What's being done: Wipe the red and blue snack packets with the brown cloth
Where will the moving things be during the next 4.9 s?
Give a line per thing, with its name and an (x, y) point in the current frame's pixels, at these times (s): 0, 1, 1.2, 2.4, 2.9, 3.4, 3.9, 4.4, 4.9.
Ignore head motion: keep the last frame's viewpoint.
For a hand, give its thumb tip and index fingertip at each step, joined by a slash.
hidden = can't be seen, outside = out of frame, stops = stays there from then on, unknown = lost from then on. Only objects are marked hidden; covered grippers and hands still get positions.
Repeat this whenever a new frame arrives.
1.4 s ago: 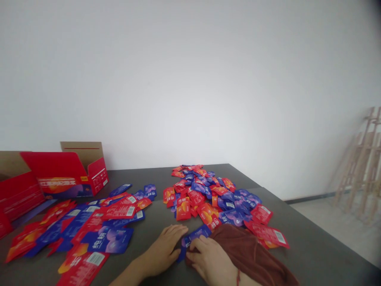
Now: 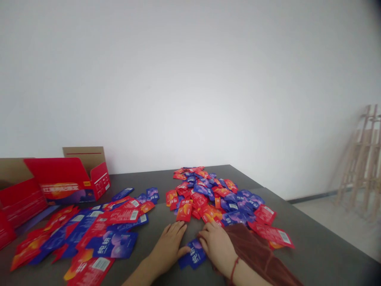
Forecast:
brown cloth: (256, 253) (261, 254) (249, 251) (245, 247) (257, 247) (257, 246) (249, 244) (245, 244) (257, 244)
blue snack packet: (194, 253) (197, 250) (191, 251) (189, 247) (194, 241) (195, 240) (192, 240) (191, 247) (198, 242)
left hand: (188, 249)/(189, 228) (188, 247)/(194, 234) (187, 246)/(193, 233) (183, 245)/(191, 232) (183, 244)/(194, 232) (183, 245)/(194, 234) (183, 245)/(193, 232) (182, 245)/(193, 232) (192, 259)/(196, 233)
right hand: (199, 238)/(197, 240) (204, 240)/(203, 244) (193, 253)/(193, 248) (191, 248)/(191, 243) (201, 247)/(198, 241) (203, 251)/(199, 245) (197, 252)/(195, 247) (194, 240)/(193, 238) (207, 226)/(203, 229)

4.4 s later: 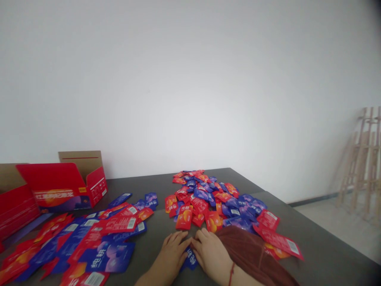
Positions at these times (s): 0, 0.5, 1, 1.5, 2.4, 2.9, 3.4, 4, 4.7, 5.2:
brown cloth: (249, 253) (262, 254) (262, 255) (261, 257) (253, 259) (259, 261) (259, 260) (248, 252) (251, 245) (251, 245)
blue snack packet: (191, 257) (199, 252) (199, 250) (194, 257) (189, 256) (191, 255) (191, 255) (187, 255) (158, 224) (102, 240)
left hand: (182, 255)/(193, 241) (193, 271)/(196, 242) (189, 245)/(196, 235) (179, 249)/(188, 237) (174, 252)/(185, 237) (174, 252)/(185, 238) (174, 252)/(185, 238) (171, 252)/(184, 239) (144, 236)/(159, 218) (166, 206)/(162, 199)
right hand: (195, 249)/(193, 247) (208, 234)/(204, 237) (209, 233)/(202, 227) (205, 242)/(202, 244) (196, 249)/(195, 251) (202, 254)/(198, 251) (203, 259)/(197, 251) (197, 259)/(192, 256) (205, 238)/(200, 238) (204, 240)/(199, 239)

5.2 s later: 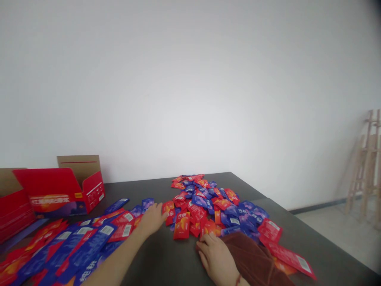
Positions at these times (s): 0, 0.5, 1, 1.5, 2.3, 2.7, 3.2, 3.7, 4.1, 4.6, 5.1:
brown cloth: (251, 259) (247, 254) (260, 270) (249, 275) (257, 276) (246, 278) (257, 277) (243, 274) (237, 278) (247, 267) (257, 271)
red snack packet: (168, 211) (164, 216) (204, 276) (182, 280) (186, 277) (179, 281) (187, 275) (176, 274) (170, 275) (187, 278) (191, 274)
left hand: (163, 213)/(160, 206) (155, 225)/(163, 215) (194, 277)/(206, 268) (179, 262)/(182, 268) (175, 262)/(185, 259) (174, 264)/(186, 243) (170, 270)/(187, 261) (173, 267)/(188, 271) (177, 265)/(185, 273) (180, 274)/(187, 273) outside/(189, 268)
right hand: (201, 252)/(196, 251) (202, 250)/(196, 250) (201, 254)/(195, 253) (186, 270)/(187, 265) (194, 278)/(191, 267) (185, 274)/(183, 270) outside outside outside/(168, 282) (193, 265)/(191, 264) (201, 265)/(197, 254)

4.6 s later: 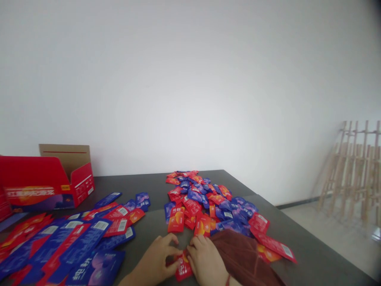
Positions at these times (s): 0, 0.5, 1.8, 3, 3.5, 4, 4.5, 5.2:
brown cloth: (239, 256) (248, 259) (254, 269) (260, 268) (254, 265) (245, 261) (231, 260) (230, 258)
red snack packet: (183, 268) (187, 264) (184, 264) (194, 253) (184, 254) (181, 255) (172, 262) (168, 261)
left hand: (176, 264)/(182, 263) outside/(184, 259) (179, 284)/(184, 258) (177, 259)/(188, 246) (166, 253)/(175, 238) stops
right hand: (188, 256)/(186, 255) (196, 256)/(192, 246) (193, 275)/(189, 266) (210, 253)/(202, 244) (193, 250)/(190, 252) (191, 268)/(184, 261) (176, 253)/(175, 254) (173, 267)/(171, 262)

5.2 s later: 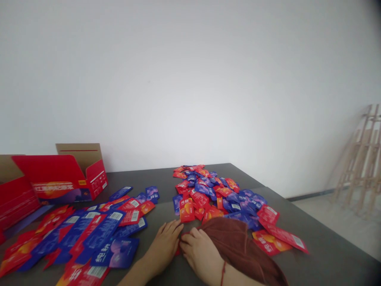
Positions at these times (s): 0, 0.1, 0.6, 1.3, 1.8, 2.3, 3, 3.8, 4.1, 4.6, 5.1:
brown cloth: (238, 246) (245, 247) (239, 246) (238, 251) (236, 249) (240, 241) (266, 250) (257, 246) (255, 244) (254, 241) (284, 252)
red snack packet: (179, 248) (188, 240) (186, 239) (179, 242) (179, 241) (184, 242) (205, 238) (117, 203) (103, 213) stops
red snack packet: (187, 210) (187, 210) (187, 210) (187, 210) (187, 210) (187, 210) (187, 210) (187, 210) (188, 208) (187, 237) (205, 265)
left hand: (175, 241)/(185, 229) (175, 240)/(185, 229) (175, 241)/(185, 229) (175, 238)/(186, 229) (174, 237)/(186, 229) (174, 237)/(186, 230) (195, 250)/(203, 229) (124, 204)/(124, 200) (187, 216)/(181, 204) (189, 258)/(187, 234) (190, 269)/(212, 250)
right hand: (184, 253)/(181, 249) (191, 257)/(187, 251) (188, 256)/(184, 251) (182, 250)/(182, 248) (180, 252)/(179, 249) (192, 232)/(191, 234) (211, 240)/(203, 239) (208, 252)/(200, 243) (217, 267)/(206, 234) (214, 239)/(209, 224) (257, 233)/(253, 224)

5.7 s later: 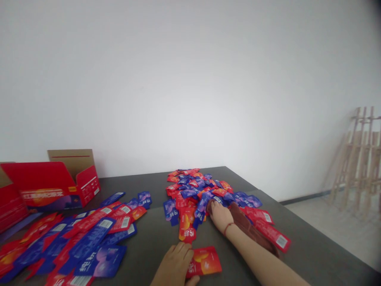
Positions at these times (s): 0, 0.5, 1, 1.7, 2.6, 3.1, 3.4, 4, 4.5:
brown cloth: (247, 226) (295, 264) (253, 230) (242, 242) (240, 259) (236, 258) (244, 254) (246, 254) (235, 257)
red snack packet: (204, 261) (203, 263) (204, 264) (200, 266) (178, 270) (178, 272) (184, 268) (185, 266) (178, 270)
left hand: (196, 283)/(196, 260) (196, 285)/(199, 258) (189, 269)/(200, 257) (172, 270)/(188, 238) (173, 270)/(189, 246) (172, 270)/(189, 246) (173, 268)/(190, 248) (172, 267)/(189, 246) (171, 265)/(189, 246)
right hand: (212, 212)/(211, 208) (263, 225)/(257, 227) (223, 210)/(223, 208) (201, 235)/(196, 228) (185, 277)/(182, 268) (185, 276)/(183, 270) (204, 281)/(194, 272) (201, 283)/(192, 273) (181, 279)/(179, 269)

